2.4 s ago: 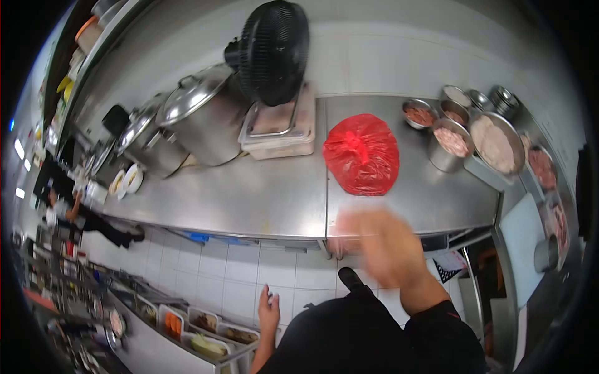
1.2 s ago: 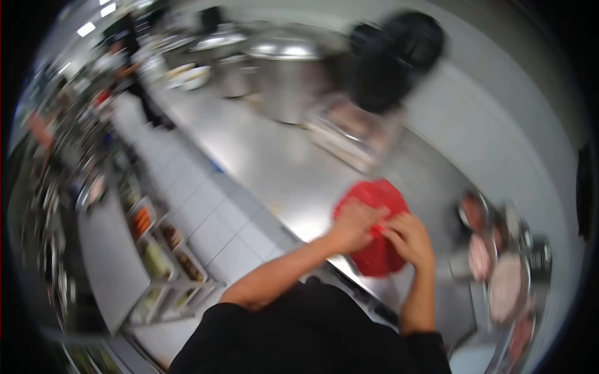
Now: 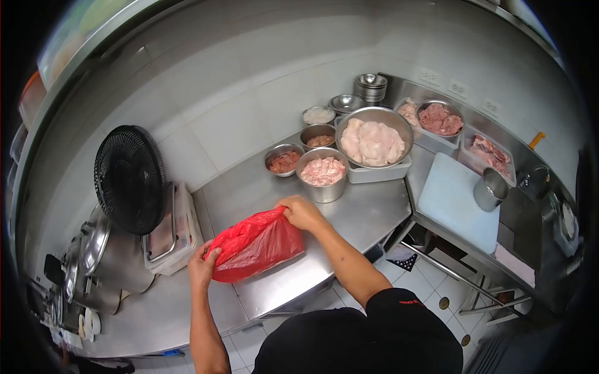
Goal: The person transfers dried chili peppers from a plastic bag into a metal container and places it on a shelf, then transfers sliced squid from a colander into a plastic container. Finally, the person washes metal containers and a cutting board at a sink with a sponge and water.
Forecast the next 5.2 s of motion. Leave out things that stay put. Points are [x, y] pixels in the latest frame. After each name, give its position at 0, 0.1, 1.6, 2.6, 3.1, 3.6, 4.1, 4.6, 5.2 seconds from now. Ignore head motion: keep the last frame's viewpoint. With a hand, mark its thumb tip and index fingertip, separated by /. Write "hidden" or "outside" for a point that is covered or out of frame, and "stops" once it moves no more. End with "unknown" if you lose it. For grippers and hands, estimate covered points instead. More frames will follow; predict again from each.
red plastic bag of dried chilies: [255, 246] [255, 249] [224, 260] [238, 263] [237, 265] [241, 254] [222, 264] hidden hidden
left hand: [220, 247]/[213, 239] [222, 249]/[214, 243] [178, 253]/[187, 246] [194, 261]/[203, 254] [222, 282]/[198, 278] [215, 284]/[214, 273] [207, 319]/[205, 310] unknown
right hand: [284, 213]/[273, 204] [283, 217]/[272, 207] [255, 268]/[247, 261] [304, 257]/[302, 256] [263, 242]/[258, 230] [267, 207]/[269, 205] [230, 229]/[227, 212] outside outside

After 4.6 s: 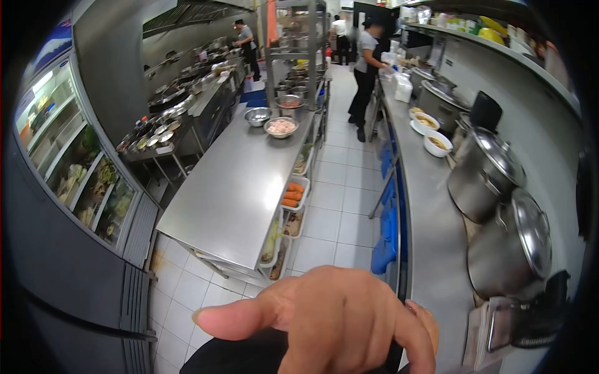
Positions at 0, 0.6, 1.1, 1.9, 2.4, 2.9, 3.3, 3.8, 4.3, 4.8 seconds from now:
round metal container of dried chilies: hidden hidden hidden hidden [296, 35] [297, 34] [295, 32] [301, 29] [309, 22] [341, 40]
left hand: [195, 314]/outside [261, 92]/[294, 117] [358, 93]/[361, 100] [324, 71]/[317, 62] [315, 77]/[302, 76] [310, 80]/[300, 78] [313, 72]/[304, 72] [313, 73]/[304, 72] [312, 73]/[304, 73] [320, 71]/[308, 66]
right hand: [401, 320]/[409, 304] [394, 219]/[396, 208] [397, 130]/[398, 125] [335, 32]/[333, 31] [303, 35]/[301, 35] [300, 35]/[299, 35] [298, 31]/[296, 31] [303, 30]/[302, 30] [313, 22]/[311, 21] [352, 44]/[351, 41]

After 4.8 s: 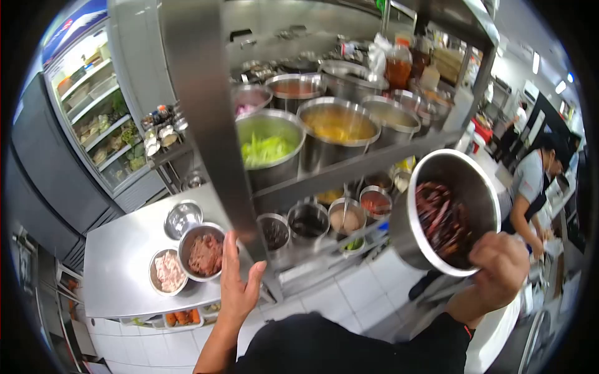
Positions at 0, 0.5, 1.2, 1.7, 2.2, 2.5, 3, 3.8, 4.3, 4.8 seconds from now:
round metal container of dried chilies: [446, 213] [153, 327] [91, 358] hidden hidden hidden hidden hidden hidden hidden
left hand: [264, 266]/[231, 234] [164, 357]/[140, 333] [99, 366]/[97, 371] unknown
right hand: [467, 271]/[477, 253] [184, 347]/[170, 342] [102, 322]/[97, 319] unknown

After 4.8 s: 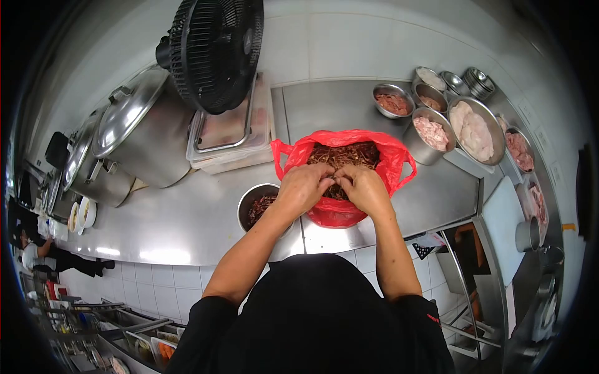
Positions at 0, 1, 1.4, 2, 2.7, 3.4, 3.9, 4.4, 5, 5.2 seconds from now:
red plastic bag of dried chilies: [343, 175] [343, 175] [343, 175] [343, 175] [343, 175] [342, 172] [344, 175] [347, 167] [352, 141] [360, 142]
left hand: [331, 182]/[329, 170] [282, 210]/[281, 204] [321, 193]/[320, 173] [325, 205]/[325, 199] [301, 200]/[298, 190] [260, 192]/[254, 181] [284, 179]/[267, 162] [294, 141]/[290, 145] [340, 117]/[311, 58] [359, 163]/[342, 111]
right hand: [341, 179]/[341, 176] [369, 159]/[368, 159] [363, 169]/[364, 168] [333, 202]/[333, 199] [338, 164]/[344, 158] [390, 161]/[406, 149] [403, 167]/[424, 154] [412, 145]/[416, 133] [381, 37]/[390, 12] [333, 42]/[319, 9]

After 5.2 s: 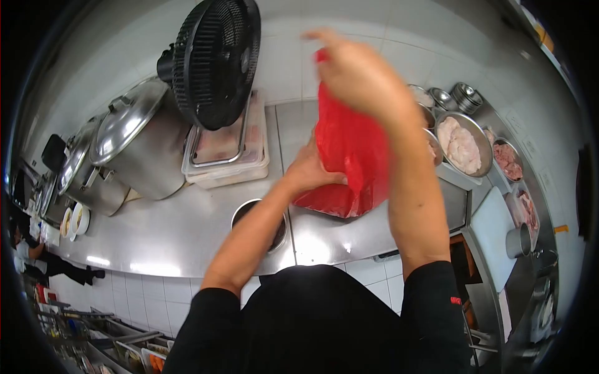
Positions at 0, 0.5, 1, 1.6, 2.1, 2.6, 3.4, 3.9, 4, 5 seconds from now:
red plastic bag of dried chilies: [348, 159] [365, 170] [370, 172] [394, 166] [391, 213] [383, 204] [364, 196] [367, 202] [367, 201] [315, 126]
left hand: [348, 179]/[332, 130] [361, 166]/[357, 138] [369, 160]/[377, 153] [380, 115]/[388, 124] [386, 189]/[380, 194] [377, 176]/[379, 177] [355, 175]/[359, 172] [371, 177]/[362, 190] [371, 175]/[366, 190] [263, 198]/[258, 178]
right hand: [325, 66]/[313, 34] [295, 119]/[281, 85] [295, 225]/[288, 209] [346, 237]/[343, 230] [417, 199]/[414, 190] [413, 156]/[414, 157] [360, 188]/[364, 170] [378, 184]/[381, 175] [378, 186]/[378, 181] [333, 91]/[337, 91]

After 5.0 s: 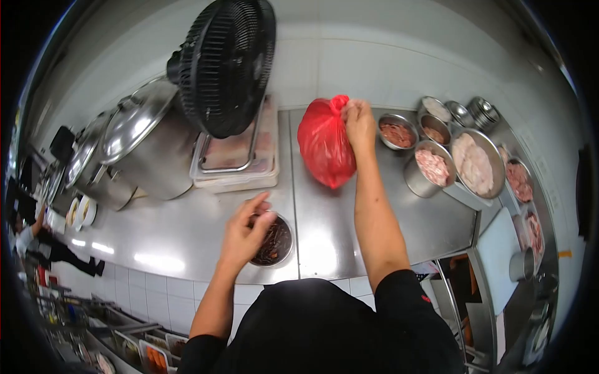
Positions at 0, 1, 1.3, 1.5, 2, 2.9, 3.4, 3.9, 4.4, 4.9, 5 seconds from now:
red plastic bag of dried chilies: [328, 142] [301, 128] stops
round metal container of dried chilies: [268, 239] [187, 271] [141, 317] [117, 325] [66, 266] hidden hidden hidden hidden hidden hidden
left hand: [270, 215]/[266, 194] [198, 295]/[188, 288] [155, 334]/[147, 329] [129, 339]/[122, 331] [150, 334]/[155, 337] [75, 328]/[79, 329] [75, 334]/[79, 336] [77, 335]/[81, 338] [86, 333]/[90, 336] [119, 282]/[124, 281] [118, 276]/[123, 274]
right hand: [349, 104]/[353, 104] [245, 270]/[235, 244] [164, 322]/[152, 311] [132, 321]/[124, 315] [74, 262]/[69, 256] unknown

